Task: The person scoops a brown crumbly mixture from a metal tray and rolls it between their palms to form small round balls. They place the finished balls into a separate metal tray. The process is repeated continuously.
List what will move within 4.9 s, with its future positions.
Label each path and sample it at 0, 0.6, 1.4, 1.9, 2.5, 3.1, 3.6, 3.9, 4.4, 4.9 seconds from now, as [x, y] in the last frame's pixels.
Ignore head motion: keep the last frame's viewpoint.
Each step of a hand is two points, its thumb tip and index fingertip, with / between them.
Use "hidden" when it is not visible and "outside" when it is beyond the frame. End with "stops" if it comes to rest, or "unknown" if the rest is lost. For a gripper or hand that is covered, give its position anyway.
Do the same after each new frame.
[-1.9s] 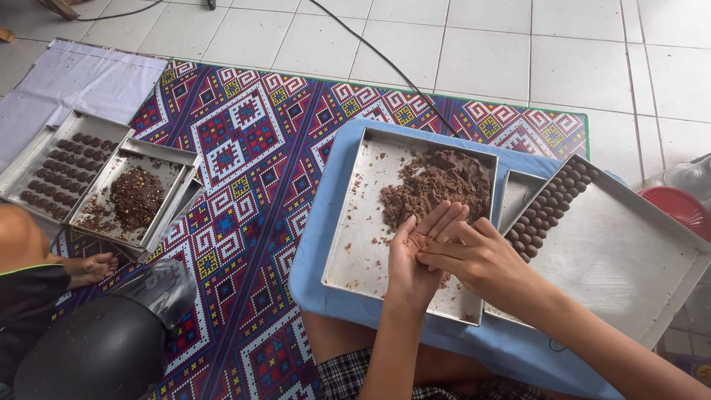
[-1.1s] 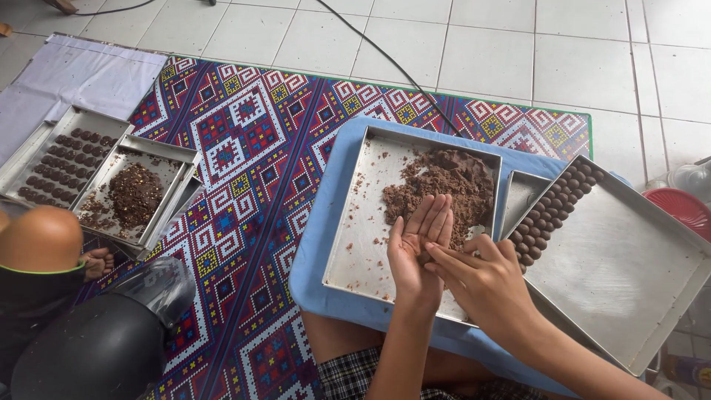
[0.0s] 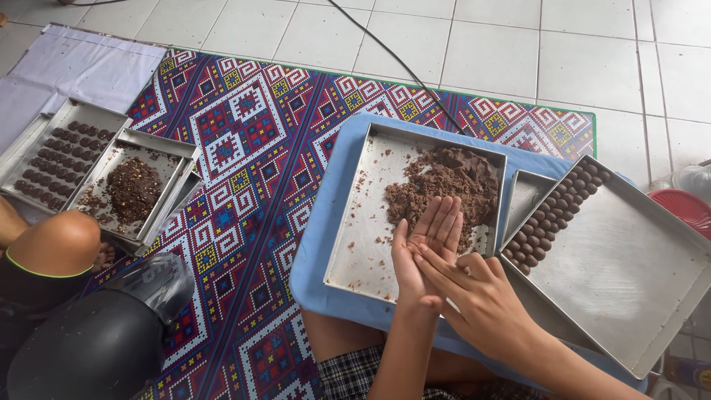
left hand: [406, 218]/[440, 200] [402, 218]/[444, 200] [407, 220]/[456, 204] [404, 219]/[451, 202] [414, 219]/[461, 205] [414, 219]/[462, 203] [405, 219]/[455, 201] [406, 223]/[454, 201] [398, 228]/[448, 205] [386, 230]/[438, 200]
right hand: [427, 298]/[417, 255] [444, 287]/[433, 245] [439, 296]/[431, 244] [436, 314]/[424, 256] [447, 310]/[436, 258] [452, 315]/[434, 267] [460, 320]/[442, 257] [466, 309]/[443, 255] [455, 298]/[437, 266] [447, 335]/[421, 271]

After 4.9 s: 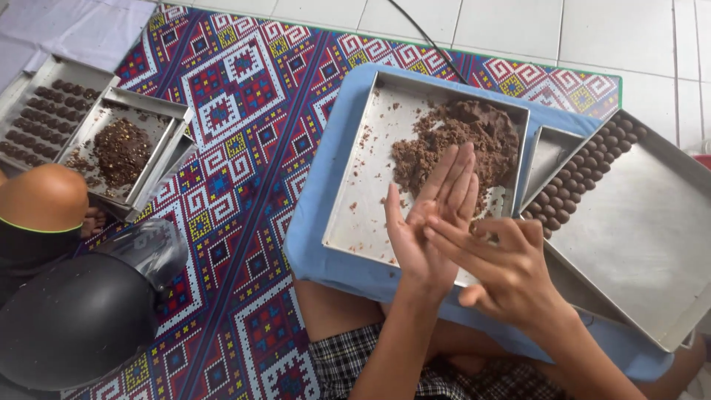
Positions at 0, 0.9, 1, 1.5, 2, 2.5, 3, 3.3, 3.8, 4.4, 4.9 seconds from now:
small brown dough ball: [438, 226] [425, 220] [423, 219] [433, 227] [431, 212] [429, 216] [463, 215] [482, 214] [515, 214] [555, 244] [553, 242]
left hand: [394, 184]/[454, 152] [391, 171]/[453, 139] [395, 171]/[457, 137] [395, 168]/[456, 137] [405, 164]/[466, 140] [398, 166]/[450, 139] [423, 163]/[480, 146] [422, 168]/[476, 151] [422, 171]/[473, 154] [380, 186]/[418, 164] [360, 192]/[395, 166]
right hand: [464, 297]/[433, 229] [472, 294]/[434, 231] [466, 280]/[435, 217] [474, 295]/[442, 228] [466, 271]/[440, 208] [475, 264]/[448, 219] [462, 231]/[442, 212] [466, 229]/[440, 217] [512, 222]/[513, 204] [564, 240]/[559, 244] [567, 251]/[548, 241]

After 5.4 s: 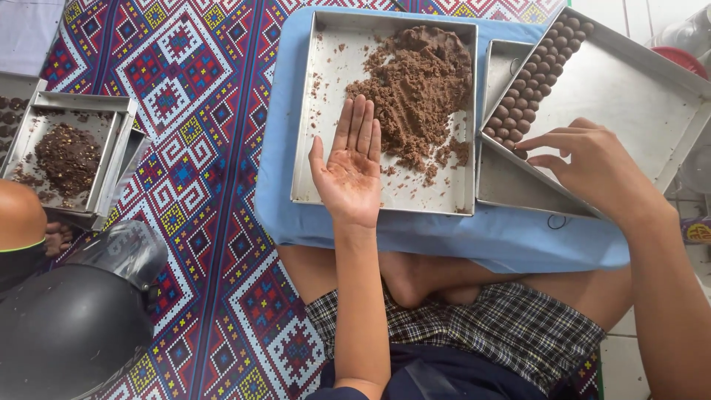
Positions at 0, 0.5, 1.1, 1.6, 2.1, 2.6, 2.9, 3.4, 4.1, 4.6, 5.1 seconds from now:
right hand: [533, 160]/[518, 152] [541, 152]/[524, 157] [542, 153]/[524, 154] [536, 151]/[522, 156] [530, 155]/[519, 153] [451, 172]/[451, 139] [432, 177]/[446, 143] [434, 175]/[434, 170] [457, 147]/[460, 150] [461, 167]/[466, 155] [454, 162]/[460, 157]

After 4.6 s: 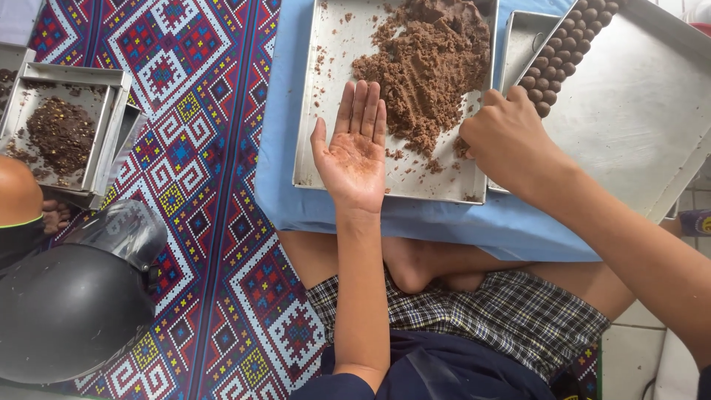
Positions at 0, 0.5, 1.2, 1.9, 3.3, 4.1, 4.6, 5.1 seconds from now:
pinch of brown crumbly mixture: hidden hidden hidden hidden hidden [468, 131] [451, 135] [450, 138]
right hand: [473, 152]/[478, 140] [466, 146]/[473, 142] [457, 139]/[461, 135] [456, 142]/[454, 142] [460, 144]/[461, 142] [467, 127]/[467, 124] [458, 131]/[459, 127] [452, 136]/[452, 130]

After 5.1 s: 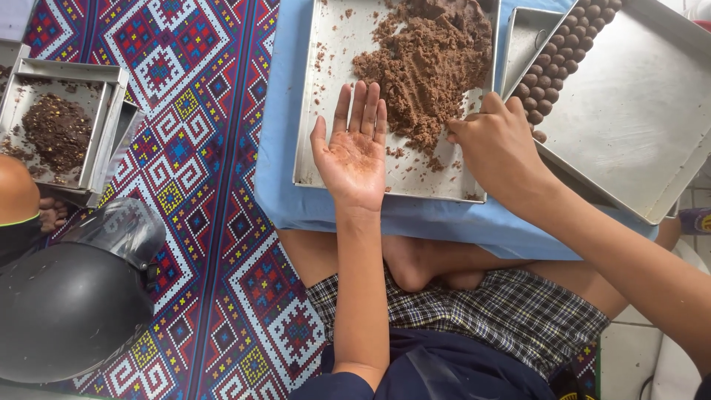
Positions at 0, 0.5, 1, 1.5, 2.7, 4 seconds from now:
pinch of brown crumbly mixture: [451, 137] [448, 130] [441, 110] [414, 152] [371, 157] [373, 157]
right hand: [452, 135]/[453, 129] [455, 131]/[455, 132] [445, 116]/[444, 103] [429, 158]/[421, 142] [437, 166]/[429, 153] [465, 148]/[444, 151]

